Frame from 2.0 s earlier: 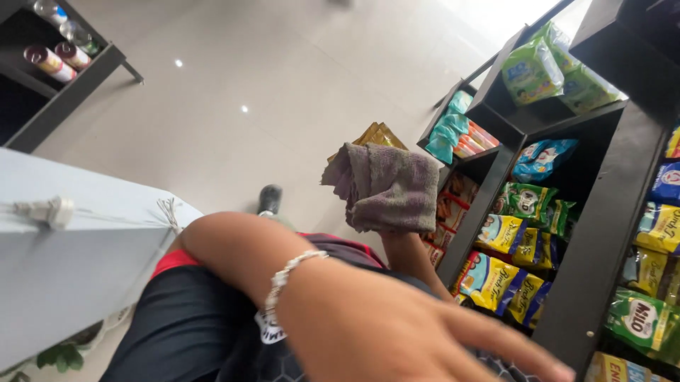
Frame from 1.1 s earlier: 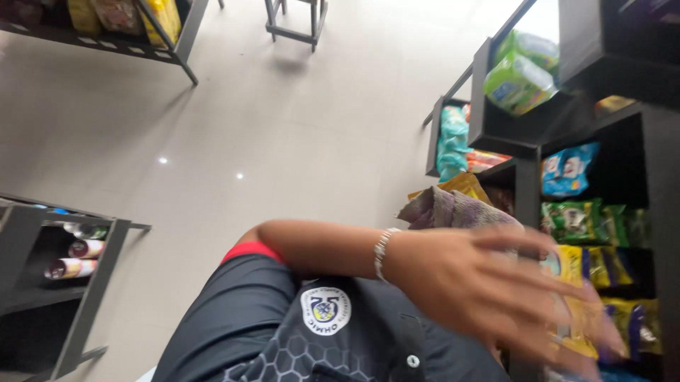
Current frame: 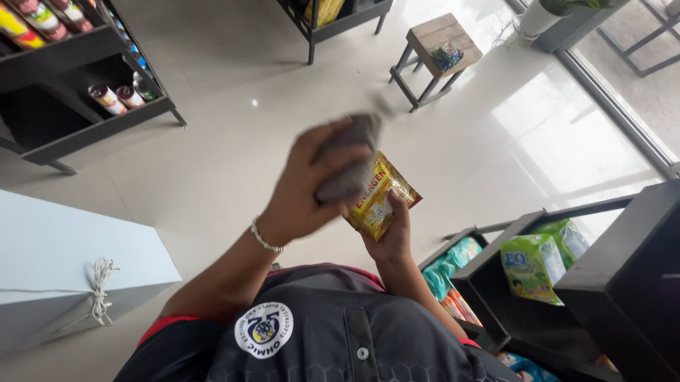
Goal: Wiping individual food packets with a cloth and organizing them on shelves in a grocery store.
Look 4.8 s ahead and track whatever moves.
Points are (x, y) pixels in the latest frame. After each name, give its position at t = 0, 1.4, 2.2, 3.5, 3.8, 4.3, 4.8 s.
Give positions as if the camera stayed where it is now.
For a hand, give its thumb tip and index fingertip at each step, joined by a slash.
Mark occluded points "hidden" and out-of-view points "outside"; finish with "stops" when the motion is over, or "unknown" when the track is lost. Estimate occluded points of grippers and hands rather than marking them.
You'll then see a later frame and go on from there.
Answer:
gray-purple cleaning cloth: (351, 157) (513, 219) (500, 160) (369, 122) (316, 56) outside outside
bunch of yellow Energen packets: (380, 198) (525, 278) (523, 226) (384, 115) (358, 66) (316, 17) outside
yellow Energen packet: (374, 204) (524, 272) (516, 214) hidden (347, 62) outside outside
left hand: (354, 184)/(355, 140) (526, 239)/(534, 221) (500, 184)/(527, 157) (384, 167)/(357, 101) (328, 88)/(315, 29) outside outside
right hand: (393, 194)/(373, 177) (511, 294)/(520, 279) (525, 247)/(522, 226) (381, 138)/(368, 126) (356, 78)/(347, 66) (329, 11)/(320, 3) outside

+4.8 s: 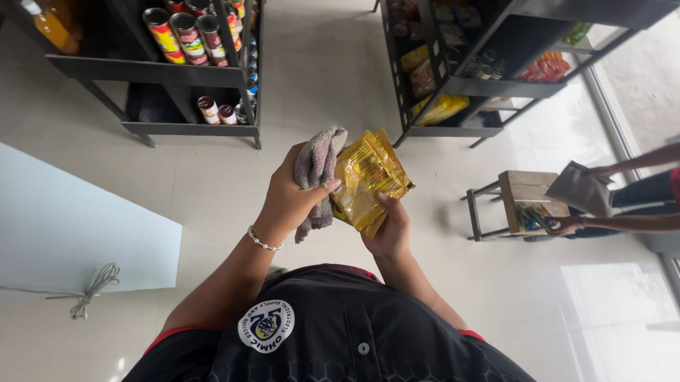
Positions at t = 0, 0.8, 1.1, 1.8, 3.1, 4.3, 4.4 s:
gray-purple cleaning cloth: (318, 172) (344, 174) (340, 151) (356, 190) outside outside outside
bunch of yellow Energen packets: (372, 180) (348, 182) (364, 186) (335, 145) outside outside outside
yellow Energen packet: (368, 183) (367, 177) (366, 175) hidden outside outside outside
left hand: (336, 181)/(323, 147) (381, 208)/(372, 159) (354, 165)/(343, 127) (374, 225)/(376, 179) outside outside outside
right hand: (382, 196)/(371, 171) (372, 184)/(351, 168) (372, 192)/(363, 166) (366, 173)/(352, 156) outside outside outside

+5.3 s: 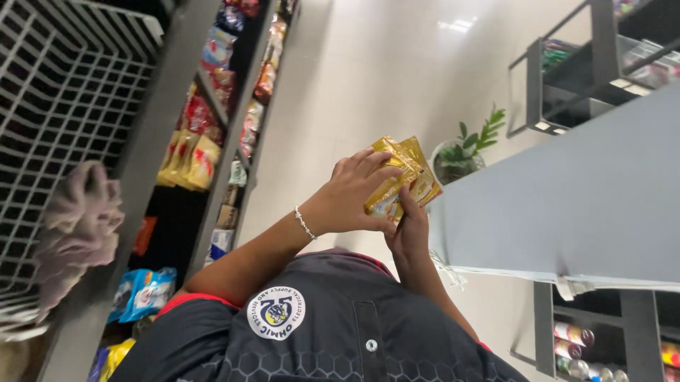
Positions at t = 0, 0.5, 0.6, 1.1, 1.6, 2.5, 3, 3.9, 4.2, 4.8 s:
gray-purple cleaning cloth: (76, 228) (76, 228) (76, 228) (76, 228) (76, 228) (76, 228) (76, 228) (90, 171) (302, 79) (476, 19)
bunch of yellow Energen packets: (406, 180) (455, 208) (456, 215) (460, 213) (458, 209) (272, 300) (179, 351) (345, 199) (376, 119) (463, 2)
yellow Energen packet: (391, 176) (446, 173) (446, 173) (424, 179) (434, 168) (210, 301) outside outside hidden hidden
yellow Energen packet: hidden (442, 216) (442, 222) (447, 224) (447, 224) (277, 319) (188, 367) (340, 210) (368, 130) hidden
left hand: (392, 230)/(399, 170) (447, 182)/(453, 165) (449, 188)/(451, 167) (429, 180)/(425, 172) (432, 175)/(430, 166) (207, 326)/(184, 312) outside (107, 185)/(71, 177) (311, 100)/(283, 78) (479, 54)/outside
right hand: (408, 187)/(399, 170) (477, 207)/(459, 193) (478, 212)/(460, 197) (472, 216)/(458, 197) (465, 218)/(454, 196) (284, 304)/(251, 280) (185, 355)/(157, 334) (365, 189)/(337, 177) (397, 112)/(380, 101) (461, 39)/(449, 23)

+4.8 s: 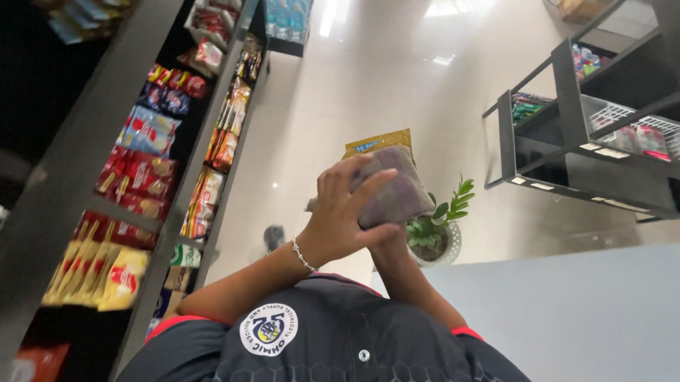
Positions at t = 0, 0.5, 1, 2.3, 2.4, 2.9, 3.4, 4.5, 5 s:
gray-purple cleaning cloth: (388, 189) (391, 5) outside outside outside outside outside outside outside
bunch of yellow Energen packets: (380, 154) (412, 55) (448, 8) outside outside outside outside outside outside
yellow Energen packet: hidden hidden (433, 18) outside outside outside hidden outside outside
left hand: (395, 230)/(390, 173) (398, 37)/outside outside outside outside outside outside outside outside
right hand: (378, 198)/(370, 170) (399, 67)/(397, 55) (452, 7)/(448, 5) outside outside outside outside outside outside

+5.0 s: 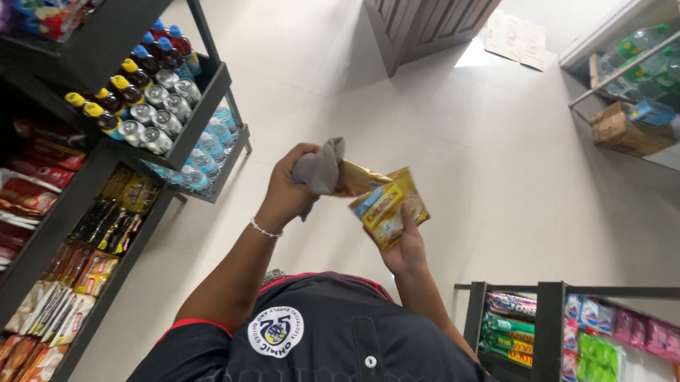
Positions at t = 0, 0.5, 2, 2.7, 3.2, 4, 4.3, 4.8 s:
gray-purple cleaning cloth: (318, 170) (349, 183) outside outside outside hidden hidden hidden
bunch of yellow Energen packets: (390, 208) (380, 171) (284, 326) outside outside hidden hidden hidden
yellow Energen packet: (356, 179) (375, 175) (309, 381) outside outside hidden hidden hidden
left hand: (326, 188)/(326, 158) (351, 179)/(359, 175) outside outside outside unknown
right hand: (412, 208)/(392, 198) (388, 177)/(366, 174) (303, 346)/(274, 334) outside outside unknown

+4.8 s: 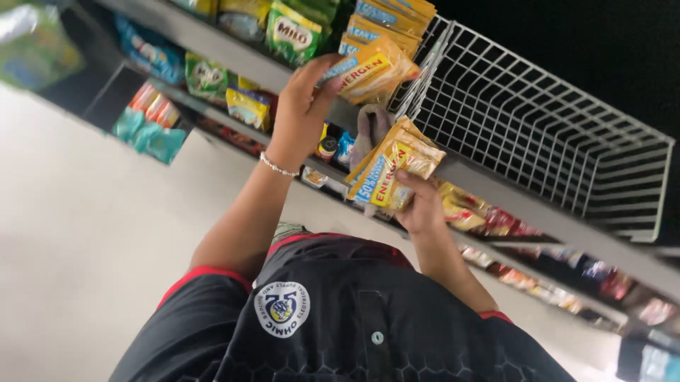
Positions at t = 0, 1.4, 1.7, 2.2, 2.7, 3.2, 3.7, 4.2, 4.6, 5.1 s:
gray-purple cleaning cloth: (369, 133) outside outside outside outside outside outside outside outside outside
bunch of yellow Energen packets: (395, 167) outside outside outside outside outside outside outside outside outside
left hand: (338, 82)/(341, 59) outside outside outside outside outside outside outside outside outside
right hand: (400, 174)/(392, 137) outside outside outside outside outside outside outside outside outside

